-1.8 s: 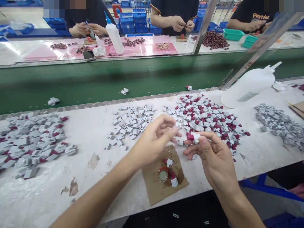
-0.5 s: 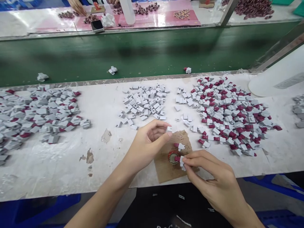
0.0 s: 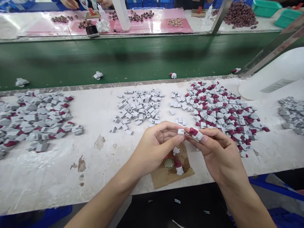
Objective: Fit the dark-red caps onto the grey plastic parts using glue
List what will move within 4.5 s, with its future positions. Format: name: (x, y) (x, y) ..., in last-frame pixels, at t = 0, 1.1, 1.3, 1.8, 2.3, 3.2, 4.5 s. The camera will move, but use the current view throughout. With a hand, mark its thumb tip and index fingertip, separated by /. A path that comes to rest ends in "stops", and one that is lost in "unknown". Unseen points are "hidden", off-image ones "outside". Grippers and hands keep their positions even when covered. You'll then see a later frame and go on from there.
grey part with dark-red cap: (196, 134) (138, 64) (142, 63) (41, 71) stops
grey part with dark-red cap: (173, 75) (153, 70) (151, 69) (185, 109) (179, 164) (185, 153) (155, 67)
left hand: (190, 136)/(187, 131) (140, 74)/(138, 72) (145, 74)/(143, 72) (151, 93)/(155, 94) (153, 96)/(153, 98) (173, 125)/(169, 122) (154, 80)/(153, 77)
right hand: (201, 133)/(201, 131) (153, 76)/(153, 73) (151, 75)/(150, 74) (191, 121)/(191, 118) (184, 167)/(181, 168) (188, 159)/(187, 157) (172, 78)/(167, 68)

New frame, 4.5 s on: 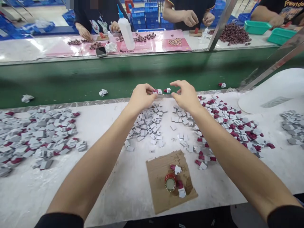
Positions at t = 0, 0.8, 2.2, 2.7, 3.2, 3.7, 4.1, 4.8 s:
grey part with dark-red cap: (157, 92) (41, 100) stops
grey part with dark-red cap: (168, 91) (195, 166) (176, 187) (198, 153) (192, 150) (172, 130) (155, 120) (139, 110)
small grey plastic piece: hidden (165, 112) (162, 161) (188, 145) (185, 145) (173, 132) (166, 127) (161, 117)
left hand: (156, 98)/(156, 95) (163, 113)/(165, 112) (164, 163)/(166, 159) (195, 152)/(190, 146) (193, 151)/(191, 148) (183, 137)/(181, 137) (175, 132)/(172, 132) (168, 121)/(168, 121)
right hand: (174, 95)/(169, 86) (194, 166)/(196, 168) (186, 186)/(181, 190) (204, 149)/(205, 146) (193, 148)/(193, 147) (183, 135)/(180, 133) (176, 129)/(173, 128) (168, 119)/(168, 117)

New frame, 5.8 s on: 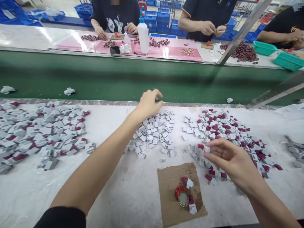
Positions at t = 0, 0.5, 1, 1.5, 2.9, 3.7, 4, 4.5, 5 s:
grey part with dark-red cap: (133, 99) (97, 116) stops
grey part with dark-red cap: (204, 148) (202, 195) (205, 215) (223, 208) (185, 102) (136, 101) stops
grey part with dark-red cap: (230, 100) (230, 100) (230, 100) (230, 100) (195, 101) (227, 137) (249, 166) (215, 209) (203, 212)
small grey plastic piece: hidden hidden (175, 170) (180, 166) hidden hidden hidden hidden hidden
small grey plastic piece: hidden hidden hidden hidden hidden hidden (183, 137) (169, 169) (170, 177)
left hand: (161, 106)/(162, 102) (169, 128)/(170, 128) (170, 173)/(175, 174) (183, 169)/(183, 167) (176, 103)/(175, 102) (168, 112)/(169, 116) (184, 140)/(183, 136) (167, 172)/(173, 166) (168, 178)/(174, 176)
right hand: (203, 155)/(205, 149) (206, 193)/(205, 197) (202, 212)/(201, 219) (206, 196)/(208, 199) (194, 104)/(193, 99) (216, 138)/(212, 134) (226, 161)/(222, 154) (206, 202)/(201, 197) (202, 209)/(195, 208)

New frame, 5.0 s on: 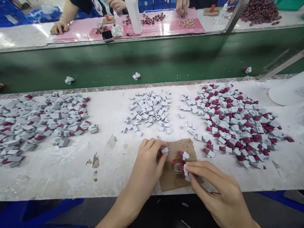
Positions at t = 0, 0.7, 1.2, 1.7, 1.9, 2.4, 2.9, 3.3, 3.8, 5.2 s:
grey part with dark-red cap: (183, 168) (189, 162) (213, 125) (207, 123) (209, 112) (171, 66) (158, 64) stops
grey part with dark-red cap: (247, 70) (247, 70) (247, 70) (247, 70) (247, 70) (206, 69) (193, 73) (193, 97) (184, 165) (214, 131)
small grey plastic piece: (165, 150) (169, 146) (196, 127) (194, 129) (193, 122) hidden hidden hidden hidden hidden
small grey plastic piece: hidden hidden hidden hidden hidden hidden hidden hidden (173, 123) (198, 128)
left hand: (163, 152)/(168, 149) (170, 147)/(174, 145) (200, 130)/(199, 128) (199, 133)/(201, 130) (198, 127)/(201, 125) (169, 74)/(169, 72) (166, 88)/(165, 89) (171, 93)/(174, 92) (178, 122)/(176, 125) (204, 130)/(202, 128)
right hand: (192, 174)/(184, 172) (194, 166)/(189, 164) (214, 129)/(215, 128) (203, 132)/(203, 130) (202, 126)/(200, 124) (205, 74)/(205, 71) (195, 78)/(193, 77) (197, 107)/(194, 108) (193, 172)/(187, 175) (217, 134)/(217, 133)

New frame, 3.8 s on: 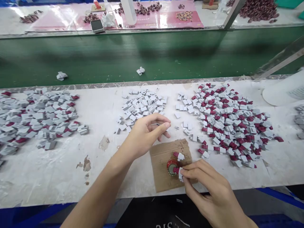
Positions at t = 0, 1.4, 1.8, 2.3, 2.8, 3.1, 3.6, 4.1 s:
grey part with dark-red cap: (179, 171) (214, 136) (178, 173) (174, 173) (202, 146) (199, 145) (191, 144) (174, 76)
grey part with dark-red cap: hidden hidden hidden hidden hidden (245, 73) (245, 73) (240, 67)
small grey plastic piece: (169, 125) (194, 132) (166, 128) (171, 132) (192, 139) (192, 140) (191, 141) hidden
left hand: (173, 124)/(172, 127) (200, 135)/(198, 132) (170, 130)/(168, 127) (176, 134)/(173, 131) (198, 143)/(195, 138) (199, 143)/(197, 139) (199, 145)/(198, 142) (172, 80)/(172, 81)
right hand: (188, 175)/(181, 180) (212, 138)/(213, 137) (189, 178)/(185, 183) (186, 176)/(179, 181) (210, 142)/(212, 141) (209, 144)/(211, 141) (201, 146)/(204, 143) (232, 78)/(229, 74)

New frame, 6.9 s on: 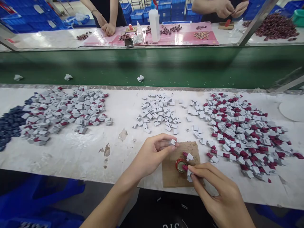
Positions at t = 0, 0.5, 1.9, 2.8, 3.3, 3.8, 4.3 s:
grey part with dark-red cap: (187, 170) (224, 140) (195, 85) (172, 71) stops
grey part with dark-red cap: hidden hidden hidden (210, 110) (188, 166) (189, 165) (218, 135)
small grey plastic piece: (173, 142) (194, 135) hidden hidden hidden hidden hidden
small grey plastic piece: hidden hidden hidden hidden (180, 120) (180, 123) (207, 131)
left hand: (178, 145)/(178, 142) (203, 142)/(196, 135) (190, 93)/(190, 92) (173, 110)/(175, 109) (180, 122)/(181, 119) (189, 130)/(184, 124) (219, 139)/(211, 132)
right hand: (193, 177)/(186, 173) (219, 145)/(217, 140) (217, 104)/(209, 100) (214, 112)/(213, 111) (195, 170)/(194, 175) (196, 166)/(197, 171) (223, 136)/(226, 138)

